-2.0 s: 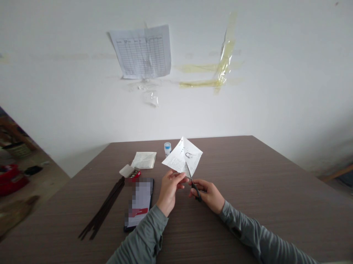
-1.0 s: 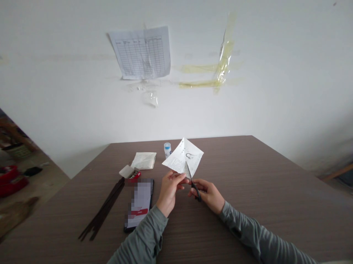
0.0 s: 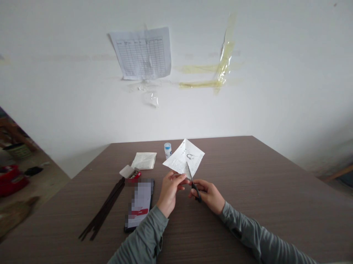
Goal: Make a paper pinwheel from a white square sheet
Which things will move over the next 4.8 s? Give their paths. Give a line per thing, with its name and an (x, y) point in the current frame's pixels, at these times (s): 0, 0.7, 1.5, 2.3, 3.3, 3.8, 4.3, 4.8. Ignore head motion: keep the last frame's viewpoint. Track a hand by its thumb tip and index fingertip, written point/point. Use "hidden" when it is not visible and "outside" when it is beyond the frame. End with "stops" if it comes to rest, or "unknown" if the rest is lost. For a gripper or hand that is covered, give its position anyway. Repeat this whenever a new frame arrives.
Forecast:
white creased paper square: (185, 158) (184, 158) (179, 157) (192, 168) (190, 167) (189, 167) (187, 164) (178, 157)
black-handled scissors: (192, 181) (192, 181) (198, 183) (207, 173) (207, 170) (207, 169) (207, 169) (200, 177)
left hand: (190, 173)/(182, 175) (191, 172)/(182, 174) (181, 170)/(175, 171) (182, 168)/(178, 172) (189, 175)/(184, 175) (192, 179)/(187, 176) (190, 177)/(185, 177) (183, 169)/(177, 172)
right hand: (185, 191)/(187, 187) (185, 193)/(187, 188) (192, 187)/(191, 182) (200, 176)/(202, 169) (199, 174)/(203, 168) (198, 174)/(203, 168) (199, 173)/(203, 168) (194, 178)/(193, 178)

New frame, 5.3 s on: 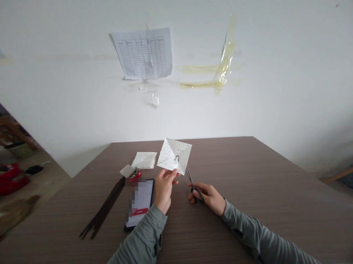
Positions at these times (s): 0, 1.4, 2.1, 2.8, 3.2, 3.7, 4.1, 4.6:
right hand: (190, 190)/(185, 189) (184, 198)/(185, 196) stops

